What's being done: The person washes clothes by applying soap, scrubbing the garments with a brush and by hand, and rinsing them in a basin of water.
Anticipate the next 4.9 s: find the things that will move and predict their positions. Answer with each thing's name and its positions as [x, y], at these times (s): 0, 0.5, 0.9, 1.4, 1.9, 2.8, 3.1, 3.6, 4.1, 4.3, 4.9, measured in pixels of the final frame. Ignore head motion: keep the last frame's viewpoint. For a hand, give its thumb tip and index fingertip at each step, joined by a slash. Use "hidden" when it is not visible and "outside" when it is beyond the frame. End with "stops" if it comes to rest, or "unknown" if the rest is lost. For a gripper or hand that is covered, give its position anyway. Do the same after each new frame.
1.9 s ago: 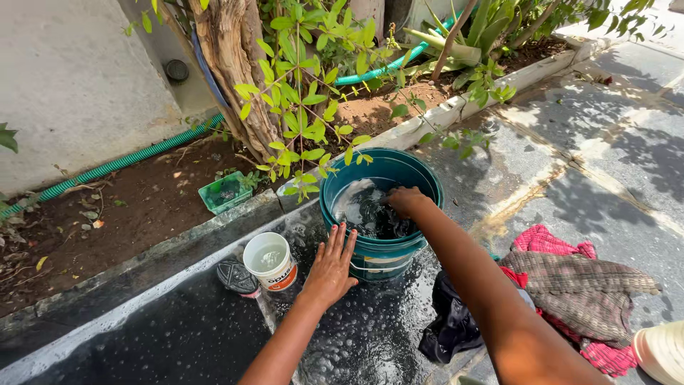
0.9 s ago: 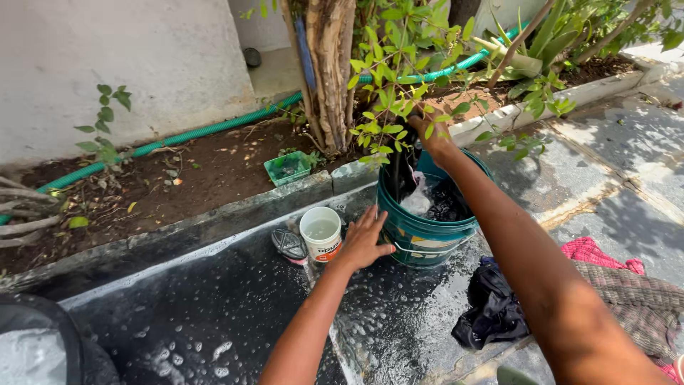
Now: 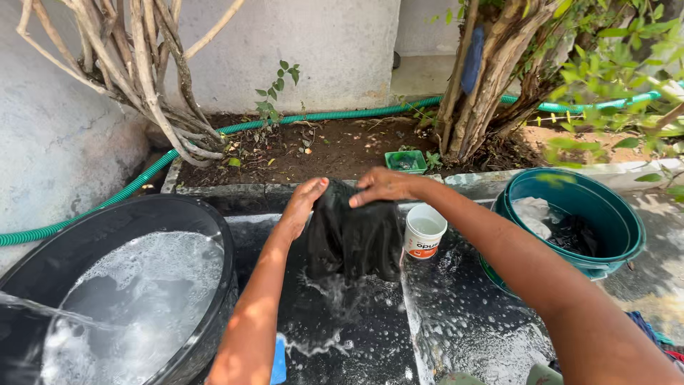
black shorts with pink side stripes: [354, 233] [318, 261] [320, 261] [324, 215] [322, 276] [326, 267] [326, 267] [324, 277] [324, 285] [324, 289] [328, 290]
blue soap bar: [278, 361] [278, 361] [278, 361] [278, 361] [269, 361] [333, 296] [353, 285] [367, 257] [330, 291] [337, 253] [352, 270]
left hand: [326, 182]/[332, 185] [293, 251]/[282, 236] [278, 240]/[282, 228] [269, 229]/[281, 219] [281, 359]/[266, 337] [338, 291]/[329, 297] [339, 283]/[344, 282] [359, 309]/[342, 289] [336, 330]/[321, 314] [334, 332]/[322, 315] [337, 336]/[324, 318]
right hand: [355, 202]/[371, 197] [370, 280]/[370, 261] [373, 241]/[366, 231] [382, 215]/[371, 207] [353, 329]/[351, 326] [341, 295]/[337, 295] [361, 285]/[358, 283] [362, 266]/[365, 251] [330, 302]/[323, 285] [334, 269]/[331, 253] [350, 281]/[349, 264]

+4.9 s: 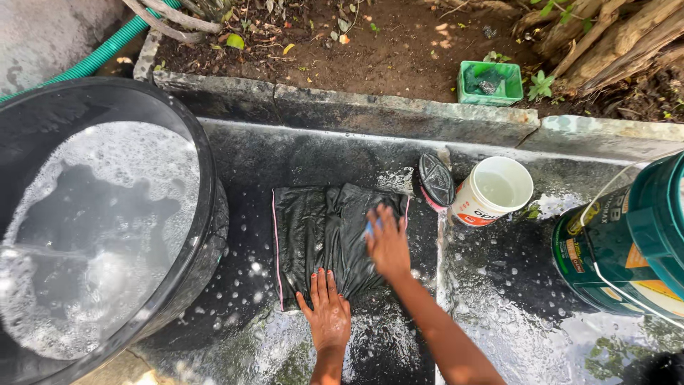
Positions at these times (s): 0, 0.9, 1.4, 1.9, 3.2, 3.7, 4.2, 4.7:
blue soap bar: [372, 227] [386, 200] [392, 230] [411, 192] [382, 208] [399, 196] [419, 227] [357, 245]
left hand: [340, 297]/[328, 273] [356, 306]/[361, 285] [358, 305]/[361, 284] [369, 317]/[376, 298] [332, 294]/[333, 279] [333, 293]/[332, 282] stops
right hand: [366, 236]/[369, 213] [380, 212]/[384, 194] [371, 272]/[372, 248] [410, 209]/[410, 181] [373, 218]/[382, 196] [397, 206]/[391, 191] [382, 221]/[380, 214] [365, 255]/[360, 244]

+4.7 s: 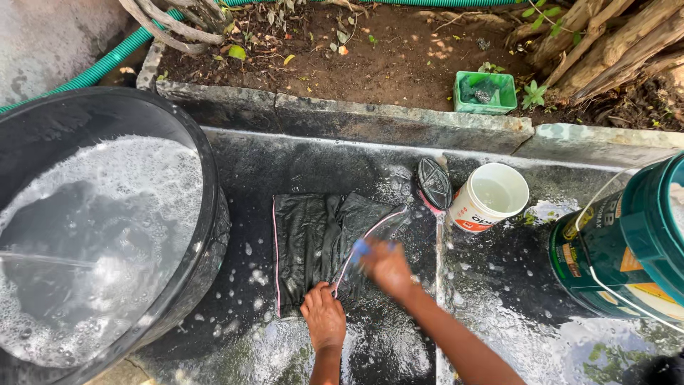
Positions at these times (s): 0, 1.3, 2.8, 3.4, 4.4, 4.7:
black shorts with pink side stripes: [333, 251] [334, 251] [340, 251] [360, 262] [364, 259] [366, 261]
blue soap bar: [360, 250] [386, 217] [416, 223] [454, 228] [318, 273] [305, 211]
left hand: [334, 299]/[332, 289] [333, 298]/[331, 288] [361, 317]/[371, 307] [351, 317]/[354, 297] [303, 318]/[286, 297] [303, 315]/[285, 297]
right hand: [369, 260]/[363, 249] [379, 230]/[383, 221] [404, 215]/[412, 201] [437, 228]/[451, 216] [312, 302]/[296, 281] [305, 227]/[298, 208]

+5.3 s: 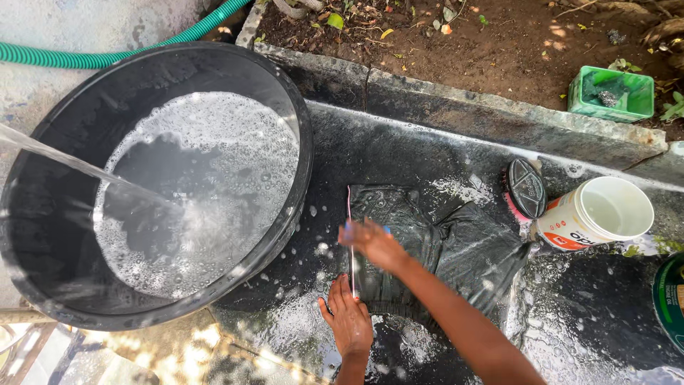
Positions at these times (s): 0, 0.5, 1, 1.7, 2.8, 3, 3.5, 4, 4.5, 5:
black shorts with pink side stripes: [430, 257] [430, 258] [432, 261] [434, 258] [427, 257] [428, 257] [421, 262] [417, 243] [398, 259] [404, 262]
blue soap bar: [369, 229] [380, 284] [374, 210] [372, 204] [373, 265] [385, 238] [554, 319] [576, 326] stops
black scrub brush with pink bristles: [525, 189] [525, 189] [525, 189] [525, 189] [525, 189] [525, 189] [525, 189] [520, 180] [443, 253] [482, 231]
left hand: [358, 301]/[344, 277] [356, 303]/[340, 278] [356, 300]/[342, 277] [358, 300]/[344, 279] [354, 298]/[343, 279] [354, 298]/[344, 279] [364, 294]/[352, 274] [444, 269]/[434, 238] [413, 344]/[405, 314] [402, 344]/[405, 322]
right hand: [355, 245]/[344, 234] [362, 294]/[351, 282] [354, 219]/[340, 205] [359, 216]/[340, 205] [371, 290]/[359, 272] [378, 260]/[369, 242] [544, 301]/[542, 285] [494, 189]/[517, 159] [437, 277]/[423, 257] [476, 252]/[455, 224]

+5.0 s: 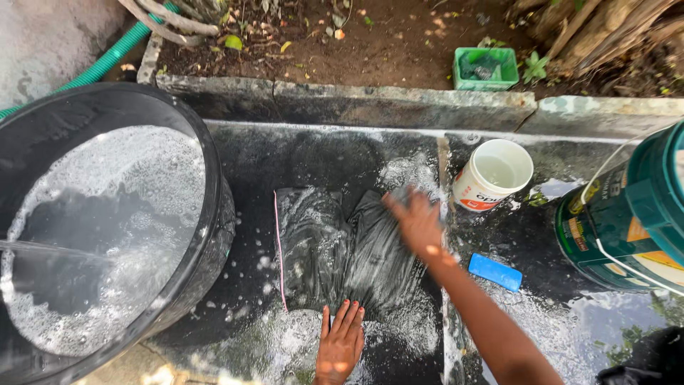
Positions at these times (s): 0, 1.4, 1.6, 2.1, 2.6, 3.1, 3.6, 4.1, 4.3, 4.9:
black shorts with pink side stripes: [348, 251] [344, 251] [354, 243] [359, 249] [358, 251] [358, 241] [356, 244] [355, 247] [358, 245] [348, 245]
black scrub brush with pink bristles: [406, 203] [362, 205] [342, 285] [324, 209] [282, 191] [285, 263] [291, 266] [302, 183] [312, 273] [446, 225]
left hand: [361, 330]/[360, 308] [357, 323]/[353, 302] [361, 323]/[354, 305] [347, 322]/[336, 295] [349, 324]/[338, 296] [349, 330]/[339, 303] [346, 326]/[338, 304] [346, 323]/[341, 297] [344, 323]/[341, 304] [327, 297]/[331, 282]
right hand: [408, 225]/[383, 203] [373, 225]/[343, 205] [354, 283]/[312, 281] [321, 236]/[310, 218] [288, 202]/[261, 193] [281, 276]/[262, 268] [297, 275]/[265, 271] [310, 202]/[283, 182] [326, 288]/[291, 277] [438, 234]/[428, 208]

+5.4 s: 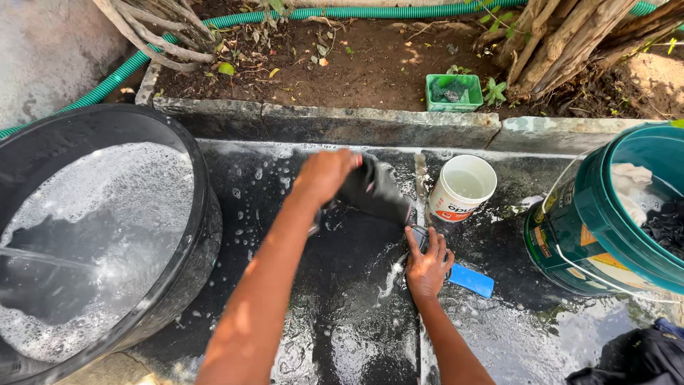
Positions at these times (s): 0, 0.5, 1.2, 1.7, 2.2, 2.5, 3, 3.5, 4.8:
black shorts with pink side stripes: [363, 190] [324, 240] [319, 239] [326, 235] [316, 237] [321, 233] [324, 233] [328, 241] [342, 247]
black scrub brush with pink bristles: [419, 238] [425, 229] [360, 241] [291, 283] [372, 218] [300, 261] [384, 217] [308, 255] [299, 196]
left hand: [358, 165]/[347, 168] [286, 282]/[279, 268] [290, 313]/[289, 298] [291, 317]/[289, 302] [294, 314]/[290, 298] [300, 315]/[290, 297] [352, 297]/[354, 289] [312, 310]/[308, 287] [322, 310]/[311, 284]
right hand: [414, 255]/[408, 227] [416, 245]/[419, 219] [366, 257]/[343, 232] [306, 295]/[284, 270] [371, 229]/[361, 204] [300, 269]/[291, 252] [381, 233]/[370, 207] [321, 272]/[308, 247] [303, 212]/[289, 200]

